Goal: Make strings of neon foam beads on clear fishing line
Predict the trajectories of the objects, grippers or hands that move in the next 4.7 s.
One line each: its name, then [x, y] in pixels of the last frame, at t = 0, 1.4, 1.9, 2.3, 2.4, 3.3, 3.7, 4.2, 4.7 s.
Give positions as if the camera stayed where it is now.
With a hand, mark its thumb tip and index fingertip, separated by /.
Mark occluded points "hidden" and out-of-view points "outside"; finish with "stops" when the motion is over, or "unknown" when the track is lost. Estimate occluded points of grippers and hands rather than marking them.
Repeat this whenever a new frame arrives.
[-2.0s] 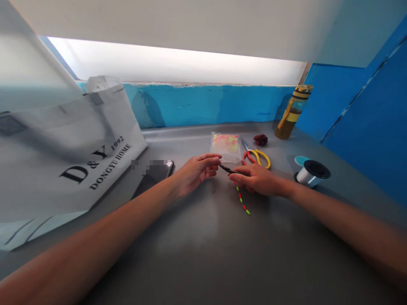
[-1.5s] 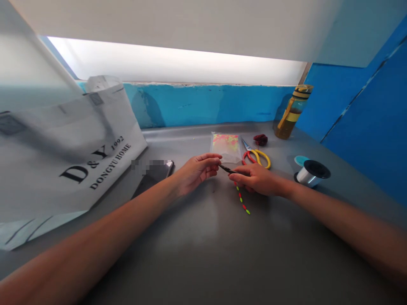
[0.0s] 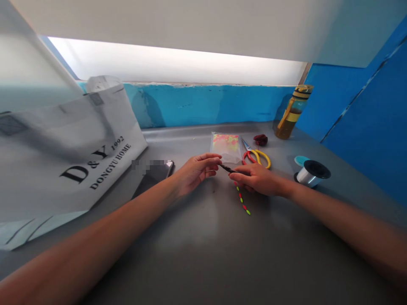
blue-handled pliers: [231, 171] [231, 171] [232, 171] [232, 170] [232, 170] [238, 170] [226, 206] [224, 200] [224, 200]
neon foam bead string: [241, 199] [241, 199] [241, 199] [241, 199] [241, 199] [236, 194] [235, 186] [237, 188] [253, 197]
left hand: [221, 162]/[221, 158] [219, 160]/[221, 157] [220, 161]/[220, 158] [221, 161]/[222, 160] [221, 161]/[223, 161] [214, 156]/[214, 157] [213, 154]/[212, 156] [218, 153]/[218, 156] [226, 160]/[227, 164]
right hand: [230, 178]/[238, 187] [230, 178]/[238, 186] [230, 177]/[241, 186] [230, 177]/[242, 186] [230, 177]/[242, 186] [229, 183]/[232, 169] [238, 196]/[228, 182] [228, 181]/[234, 169] [233, 179]/[221, 172]

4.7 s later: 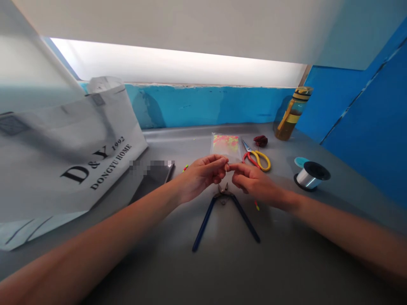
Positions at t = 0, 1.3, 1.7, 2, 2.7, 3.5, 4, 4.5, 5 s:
neon foam bead string: [253, 198] [227, 181] [225, 187] [224, 186] [223, 182] [226, 186] stops
left hand: [226, 161]/[227, 165] [231, 188]/[228, 187] [228, 196]/[229, 186] [228, 196]/[229, 188] [231, 191]/[231, 187] [230, 193]/[229, 190] [229, 196]/[230, 190] [231, 187]/[232, 183] [225, 168]/[222, 165]
right hand: [233, 180]/[221, 172] [230, 189]/[224, 178] [228, 193]/[225, 191] [227, 192]/[226, 193] [228, 189]/[228, 190] [228, 193]/[227, 194] [227, 195]/[226, 197] [228, 186]/[224, 186] [230, 183]/[233, 188]

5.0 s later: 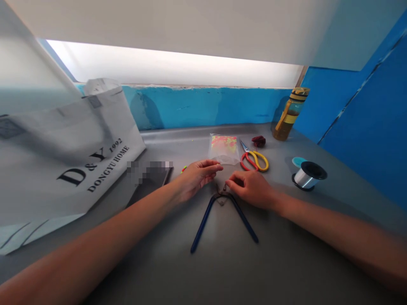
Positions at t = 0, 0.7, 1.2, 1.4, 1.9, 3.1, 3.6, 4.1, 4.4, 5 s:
blue-handled pliers: [223, 201] [223, 201] [225, 176] [245, 159] [239, 163] [235, 170] [235, 170] [231, 168] [239, 166] [239, 166]
neon foam bead string: [226, 188] [235, 197] [244, 201] [244, 201] [244, 201] [240, 200] [240, 200] [238, 199] [227, 192] [228, 194]
left hand: [223, 169]/[220, 166] [225, 174]/[221, 171] [224, 172]/[221, 170] [224, 173]/[221, 171] [225, 171]/[221, 171] [223, 172]/[221, 170] [224, 172]/[221, 173] [224, 166]/[221, 172] [225, 170]/[222, 175] [228, 174]/[229, 181]
right hand: [228, 183]/[231, 188] [232, 210]/[241, 210] [235, 177]/[238, 178] [244, 158]/[248, 157] [236, 167]/[229, 160] [231, 181]/[228, 168] [229, 181]/[228, 171] [229, 172]/[236, 181] [233, 161]/[241, 177] [234, 159]/[241, 174]

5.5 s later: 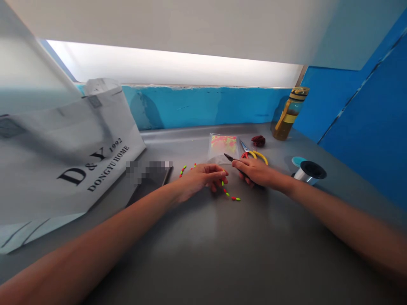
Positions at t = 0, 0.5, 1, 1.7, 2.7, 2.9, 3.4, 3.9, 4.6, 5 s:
blue-handled pliers: [237, 164] [237, 166] [219, 219] [224, 221] stops
neon foam bead string: [227, 193] [224, 180] [219, 175] [224, 164] [221, 167] [220, 169] [218, 170] [219, 171] [219, 163] [220, 164]
left hand: [227, 174]/[227, 178] [222, 166]/[221, 168] [216, 162]/[216, 163] [226, 167]/[229, 169] [225, 167]/[224, 170] [225, 167]/[224, 170] [221, 168]/[222, 170] [222, 170]/[223, 172] [229, 171]/[227, 174] [229, 171]/[227, 175]
right hand: [231, 162]/[238, 174] [228, 175]/[235, 166] [222, 211]/[245, 218] [227, 176]/[235, 187] unknown

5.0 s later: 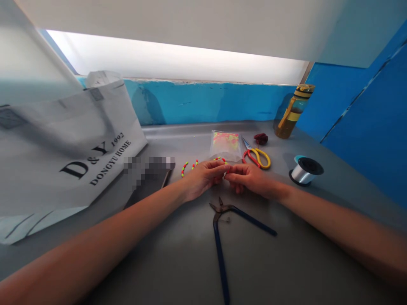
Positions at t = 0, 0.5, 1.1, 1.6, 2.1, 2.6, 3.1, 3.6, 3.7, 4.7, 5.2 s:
neon foam bead string: [223, 161] [222, 163] [225, 171] [228, 167] [233, 170] [236, 170] [232, 170] [229, 170] [229, 170] [230, 176] [231, 187]
left hand: [231, 168]/[229, 173] [229, 165]/[227, 168] [231, 168]/[228, 174] [236, 176]/[231, 181] [238, 178]/[232, 184] [240, 183]/[240, 182] [233, 168]/[231, 169] [231, 167]/[227, 171] [230, 166]/[227, 169] [234, 177]/[232, 181] [236, 172]/[233, 179]
right hand: [226, 179]/[226, 182] [226, 181]/[228, 186] [228, 178]/[227, 185] [233, 170]/[231, 172] [233, 167]/[233, 170] [236, 164]/[236, 168] [231, 171]/[233, 176] [229, 177]/[232, 180] [229, 177]/[231, 180] [232, 169]/[231, 173] [233, 167]/[234, 173]

